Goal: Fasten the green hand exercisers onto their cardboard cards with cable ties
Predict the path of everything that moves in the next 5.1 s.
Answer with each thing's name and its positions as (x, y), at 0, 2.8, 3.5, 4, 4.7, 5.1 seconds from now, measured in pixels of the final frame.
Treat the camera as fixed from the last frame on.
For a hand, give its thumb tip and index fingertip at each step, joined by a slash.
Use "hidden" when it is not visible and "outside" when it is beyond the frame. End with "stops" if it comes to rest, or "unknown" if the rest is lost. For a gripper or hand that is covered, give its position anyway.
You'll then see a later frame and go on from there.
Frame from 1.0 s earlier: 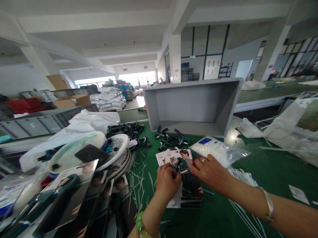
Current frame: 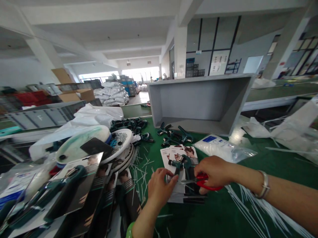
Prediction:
red-handled scissors: (200, 182) (199, 150) stops
green hand exerciser: (183, 168) (58, 173) stops
printed cardboard card: (185, 176) (65, 175) stops
printed cardboard card: hidden (180, 160) (181, 175) (176, 170) (180, 173) (172, 171)
white cable tie: hidden (204, 147) (200, 166) (195, 170) (190, 178) (180, 149)
left hand: (173, 175)/(171, 175) (172, 160)/(169, 156) (179, 181)/(171, 174) (179, 181)/(171, 169) (182, 180)/(178, 171) (174, 179)/(171, 169)
right hand: (203, 192)/(199, 180) (209, 153)/(208, 155) (209, 159)/(214, 162) (206, 163)/(210, 166) (190, 178)/(194, 180) (187, 152)/(186, 149)

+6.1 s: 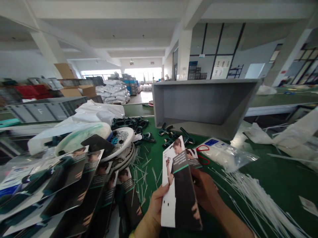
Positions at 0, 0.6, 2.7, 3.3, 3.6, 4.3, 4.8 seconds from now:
printed cardboard card: (179, 183) (164, 182) (183, 178) stops
white cable tie: hidden (172, 179) (193, 154) (182, 174) hidden hidden hidden
left hand: (170, 184)/(179, 186) (164, 181)/(167, 181) (174, 180)/(177, 174) (179, 183)/(179, 178) (177, 178)/(176, 172) (176, 178)/(171, 166) (175, 179)/(170, 167)
right hand: (184, 176)/(180, 176) (182, 188)/(169, 181) (193, 165)/(187, 160) (189, 179)/(182, 179) (205, 173)/(201, 167) (223, 179)/(218, 177) (224, 177)/(221, 177)

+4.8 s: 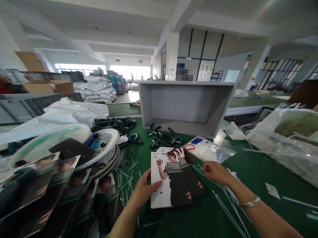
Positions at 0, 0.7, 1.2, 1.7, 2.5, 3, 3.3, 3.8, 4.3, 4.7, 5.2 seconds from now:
printed cardboard card: (169, 177) (169, 178) (168, 176) (168, 178) (176, 169) (182, 165) (180, 164) (177, 165) (164, 170) (171, 169) (172, 169)
white cable tie: hidden hidden hidden hidden (178, 150) hidden hidden hidden hidden hidden (170, 163)
white cable tie: (201, 170) (196, 157) (181, 181) (184, 195) (172, 190) (177, 169) (182, 176) (181, 178) (169, 176) (153, 173) (151, 171)
left hand: (162, 181)/(157, 168) (162, 182)/(159, 171) (159, 178)/(158, 172) (159, 179)/(163, 182) (173, 197)/(174, 184) (181, 168)/(179, 170) (186, 174)/(182, 178) (184, 175)/(180, 180) (176, 178)/(172, 172) (159, 173)/(161, 175) (160, 182)/(154, 167)
right hand: (208, 173)/(205, 173) (202, 161)/(202, 163) (178, 186)/(175, 186) (177, 193)/(173, 196) (189, 193)/(184, 181) (195, 178)/(189, 172) (193, 179)/(188, 173) (191, 181)/(185, 174) (182, 194)/(175, 183) (177, 190)/(173, 183) (174, 133)/(175, 131)

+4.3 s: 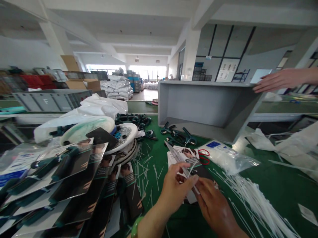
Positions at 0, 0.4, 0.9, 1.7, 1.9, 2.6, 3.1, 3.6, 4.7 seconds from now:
printed cardboard card: (182, 167) (188, 168) (187, 168) (187, 172) (187, 172) (187, 169) (188, 174) stops
green hand exerciser: (190, 138) (190, 138) (189, 138) (190, 152) (190, 158) (185, 165) (187, 165) stops
white cable tie: hidden hidden (184, 163) hidden hidden hidden (188, 157) (188, 164) (189, 163)
white cable tie: (186, 173) (169, 168) (166, 167) (168, 169) (168, 170) hidden hidden hidden hidden
left hand: (194, 175)/(189, 169) (175, 169)/(176, 172) (174, 178)/(168, 164) (176, 178)/(171, 168) (176, 178)/(171, 168) (172, 173)/(171, 167) (187, 154)/(187, 152) (188, 163)/(190, 163) (188, 166)/(190, 165)
right hand: (198, 192)/(192, 181) (193, 188)/(188, 181) (189, 135)/(190, 132) (195, 156)/(195, 151) (195, 160)/(195, 156) (202, 178)/(192, 169) (191, 169)/(190, 172) (188, 165)/(189, 169) (188, 167)/(190, 169)

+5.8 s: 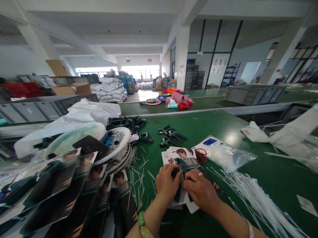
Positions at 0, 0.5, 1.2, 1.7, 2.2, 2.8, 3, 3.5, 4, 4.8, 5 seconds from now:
green hand exerciser: (180, 168) (181, 170) (178, 172) (178, 172) (178, 172) (180, 170) (180, 171) (180, 172) (182, 172) stops
white cable tie: hidden hidden (176, 184) (175, 181) (178, 182) (182, 178) (180, 181) (177, 191) (180, 187) hidden hidden
left hand: (180, 172)/(178, 168) (180, 169)/(178, 167) (171, 185)/(174, 183) (170, 186)/(175, 183) (174, 186)/(178, 181) (175, 187)/(178, 186) (175, 190)/(176, 182) (173, 187)/(170, 182) (172, 183)/(170, 182) (170, 186)/(169, 178) (177, 186)/(178, 183)
right hand: (186, 183)/(185, 189) (190, 187)/(187, 190) (180, 184)/(178, 183) (181, 185)/(176, 182) (179, 186)/(178, 186) (188, 179)/(186, 183) (186, 176)/(182, 178) (182, 198)/(181, 203) (185, 197)/(182, 201) (204, 156)/(200, 155) (203, 158)/(199, 154)

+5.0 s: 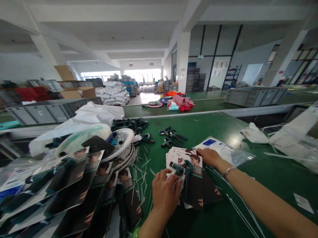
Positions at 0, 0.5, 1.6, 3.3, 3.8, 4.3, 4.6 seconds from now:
red-handled scissors: (200, 155) (204, 182) (204, 188) (216, 162) (208, 161) (208, 166) (208, 166)
printed cardboard card: (187, 177) (189, 180) (186, 179) (186, 180) (135, 180) (65, 179) (65, 179)
green hand exerciser: (183, 171) (185, 171) (184, 172) (184, 174) (134, 173) (60, 173) (60, 173)
left hand: (178, 181)/(178, 179) (181, 177)/(181, 180) (165, 172)/(160, 167) (171, 182)/(170, 179) unknown
right hand: (203, 157)/(199, 153) (212, 185)/(200, 177) (204, 199)/(199, 187) (211, 170)/(207, 163) (211, 156)/(206, 154) (227, 180)/(224, 179) (237, 176)/(236, 178)

